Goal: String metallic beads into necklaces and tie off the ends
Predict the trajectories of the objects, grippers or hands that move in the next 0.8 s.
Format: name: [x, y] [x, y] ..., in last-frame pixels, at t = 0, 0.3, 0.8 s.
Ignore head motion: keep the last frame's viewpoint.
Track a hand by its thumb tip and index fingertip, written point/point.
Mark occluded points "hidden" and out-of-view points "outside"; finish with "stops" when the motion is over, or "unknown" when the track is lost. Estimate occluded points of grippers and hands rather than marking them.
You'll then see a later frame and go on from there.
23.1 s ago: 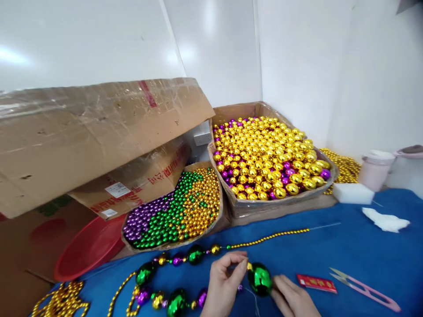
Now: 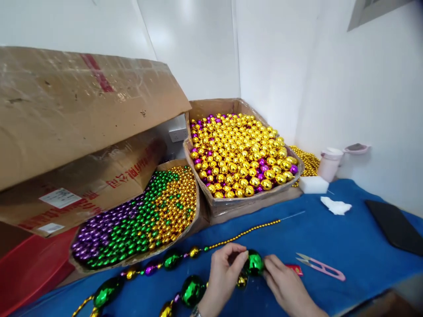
large green bead: [253, 263] [256, 253] [265, 263]
left hand: [247, 251]/[248, 252] [252, 243]/[256, 247] [269, 250]/[273, 256]

